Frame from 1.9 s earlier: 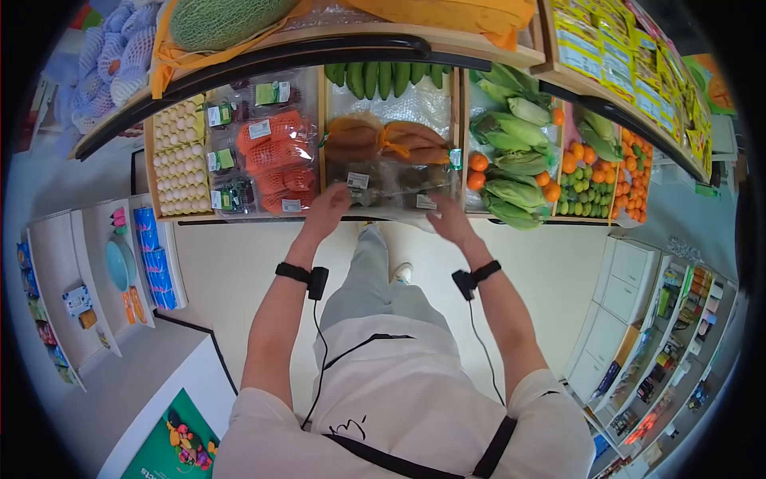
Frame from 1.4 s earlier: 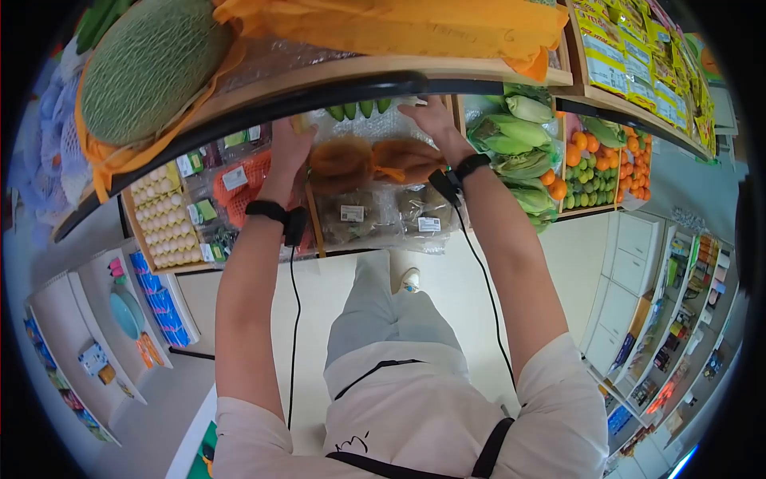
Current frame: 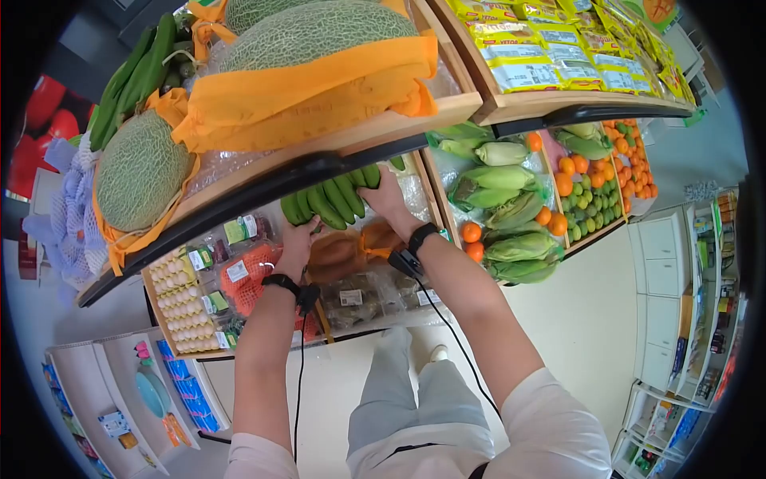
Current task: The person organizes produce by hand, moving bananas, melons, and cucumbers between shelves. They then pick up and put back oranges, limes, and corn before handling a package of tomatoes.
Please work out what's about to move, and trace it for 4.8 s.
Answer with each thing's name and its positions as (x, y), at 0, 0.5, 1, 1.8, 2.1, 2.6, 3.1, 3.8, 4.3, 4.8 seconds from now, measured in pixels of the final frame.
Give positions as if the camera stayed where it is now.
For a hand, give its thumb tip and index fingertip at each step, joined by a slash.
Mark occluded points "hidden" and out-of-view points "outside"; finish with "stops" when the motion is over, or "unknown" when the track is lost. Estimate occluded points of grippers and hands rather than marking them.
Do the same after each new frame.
large green banana bunch: (329, 196) (333, 188) (337, 187) (352, 203) (352, 203) (353, 205) (353, 205) (354, 205) (353, 208) (341, 212)
small green banana cluster: (396, 163) (396, 163) (396, 163) (396, 163) (396, 163) (395, 164) (394, 166) (411, 191) (405, 202) (390, 203)
left hand: (318, 215)/(308, 203) (318, 210)/(310, 202) (306, 187)/(296, 176) (335, 224)/(322, 208) (335, 225)/(315, 208) (325, 249)/(301, 232) (322, 242)/(302, 226) (320, 227)/(304, 215) (330, 216)/(321, 206) (316, 217)/(312, 207)
right hand: (357, 193)/(372, 166) (359, 190)/(366, 171) (350, 170)/(357, 155) (379, 208)/(392, 190) (381, 202)/(393, 185) (392, 132)/(396, 119) (414, 131)/(410, 118) (413, 181)/(412, 162) (377, 181)/(378, 151) (366, 178)/(371, 155)

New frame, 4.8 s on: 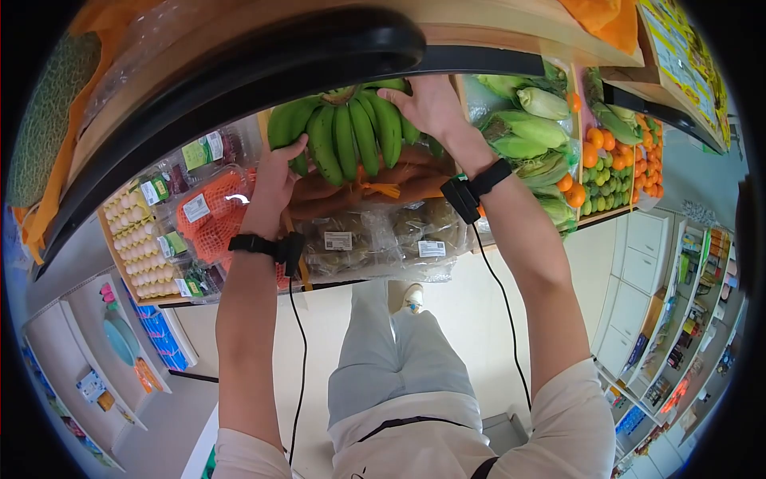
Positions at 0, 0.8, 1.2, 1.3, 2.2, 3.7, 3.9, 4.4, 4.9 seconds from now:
small green banana cluster: (416, 133) (434, 122) stops
left hand: (305, 137)/(299, 123) (327, 261)/(301, 231) (329, 277)/(306, 245) (330, 275)/(306, 242) (358, 297)/(336, 259) (266, 389)/(250, 361) (186, 379)/(170, 350) unknown
right hand: (384, 94)/(393, 65) (421, 38)/(425, 23) (432, 43)/(436, 27) (437, 44)/(441, 27) (435, 113)/(449, 115) (452, 370)/(457, 351) (328, 378)/(328, 351) unknown

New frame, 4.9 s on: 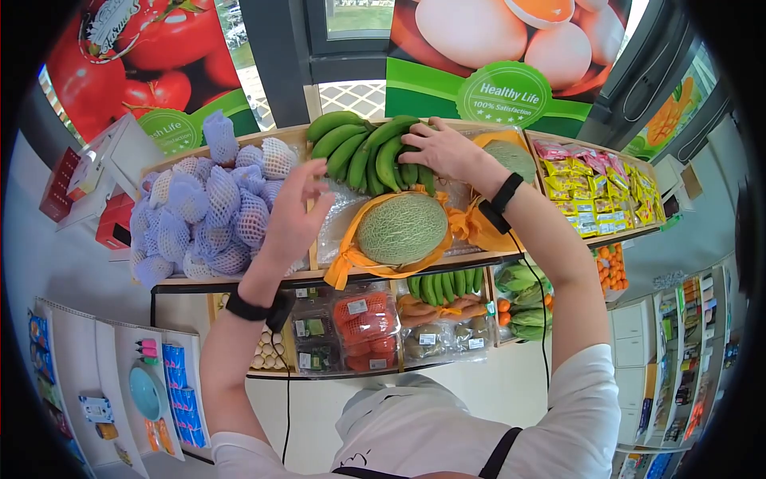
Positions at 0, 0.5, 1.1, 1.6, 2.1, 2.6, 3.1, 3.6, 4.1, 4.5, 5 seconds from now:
small green banana cluster: (416, 171) (427, 172) (479, 124) (532, 261) (501, 346) (479, 275) (475, 276) (477, 277) (480, 278) (480, 286) (482, 279)
small cluster of long green bananas: (385, 150) (393, 141) (381, 136) (391, 215) (429, 353) (451, 369) (451, 373) (463, 354) (472, 354) stops
left hand: (329, 197)/(324, 167) (392, 161)/(373, 135) (397, 156)/(372, 147) (413, 233)/(399, 209) (436, 363)/(429, 350) (459, 374)/(451, 371) (458, 378)/(449, 376) (472, 360)/(460, 353) stops
right hand: (431, 162)/(403, 154) (428, 163)/(417, 158) (460, 139)/(461, 118) (520, 272)/(512, 251) (496, 338)/(493, 334) (475, 276)/(482, 274) (479, 278)/(485, 272) (482, 279)/(486, 271) (482, 285)/(485, 276) (488, 293)/(487, 280) (480, 283)/(482, 275)

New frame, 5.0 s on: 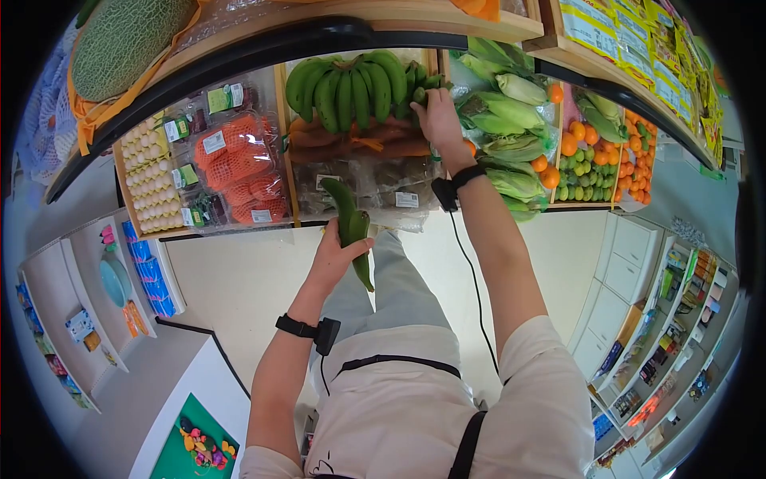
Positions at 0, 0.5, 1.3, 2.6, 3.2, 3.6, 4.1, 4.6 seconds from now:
small green banana cluster: (421, 99) (428, 100) (426, 97) (430, 86) (418, 96) stops
small cluster of long green bananas: (353, 228) (352, 227) (364, 210) (412, 105) (419, 108) (418, 116) stops
left hand: (368, 241)/(357, 219) (365, 240)/(354, 219) (380, 222)/(363, 199) (414, 112)/(402, 107) (399, 140)/(395, 127) (236, 192)/(244, 165) unknown
right hand: (417, 105)/(423, 92) (428, 104)/(454, 106) (425, 103)/(441, 105) (427, 103)/(441, 85) (429, 122)/(445, 94) (338, 194)/(328, 162) unknown

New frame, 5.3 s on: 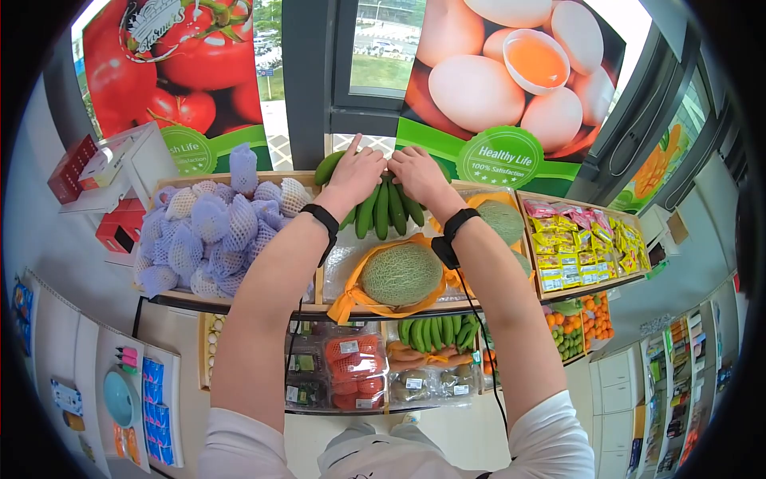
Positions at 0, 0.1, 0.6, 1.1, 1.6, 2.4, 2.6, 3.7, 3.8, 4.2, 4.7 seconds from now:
large fan-shaped green banana bunch: (382, 199) (384, 191) (462, 229) (505, 401) (512, 418) (457, 375) (459, 336) (420, 294) (423, 291) (426, 292) (433, 291)
left hand: (375, 177)/(378, 169) (378, 172)/(381, 164) (461, 195)/(473, 184) (511, 401)/(518, 400) (525, 431)/(533, 428) (436, 382)/(424, 368) (439, 340)/(430, 329) (389, 279)/(390, 273) (397, 280)/(398, 278) (407, 283)/(407, 284) (419, 362)/(416, 351)
right hand: (395, 178)/(393, 172) (398, 171)/(397, 162) (493, 202)/(496, 184) (543, 378)/(563, 345) (537, 410)/(520, 394) (496, 369)/(483, 364) (497, 330)/(483, 327) (452, 281)/(449, 280) (453, 280)/(450, 279) (453, 279)/(451, 279) (491, 347)/(488, 342)

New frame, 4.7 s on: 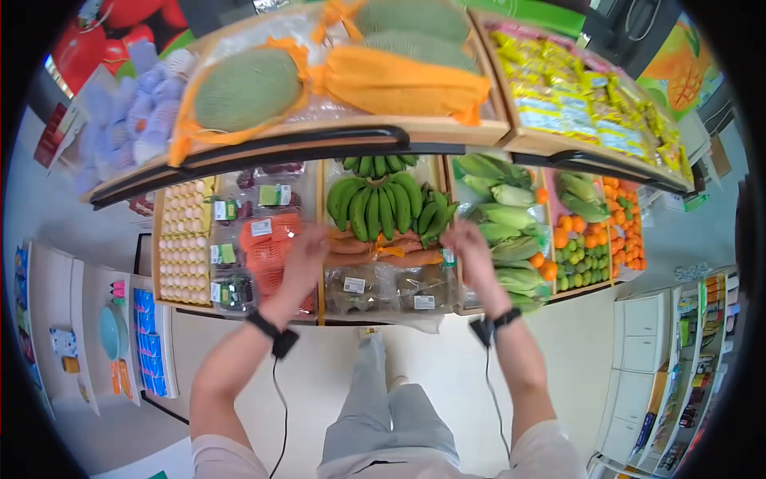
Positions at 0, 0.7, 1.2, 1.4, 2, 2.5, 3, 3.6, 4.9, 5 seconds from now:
left hand: (327, 243)/(325, 227) (308, 452)/(310, 441) (221, 452)/(226, 446) (220, 447)/(225, 442) (233, 411)/(240, 405) (264, 381)/(272, 375) (292, 374)/(299, 371) (424, 393)/(426, 389) (580, 289)/(574, 289) (584, 284)/(576, 284)
right hand: (454, 234)/(452, 227) (423, 441)/(417, 423) (336, 466)/(329, 456) (333, 471)/(325, 464) (401, 416)/(393, 407) (424, 402)/(418, 392) (431, 449)/(426, 441) (518, 463)/(513, 456) (639, 328)/(632, 326) (642, 316)/(635, 315)

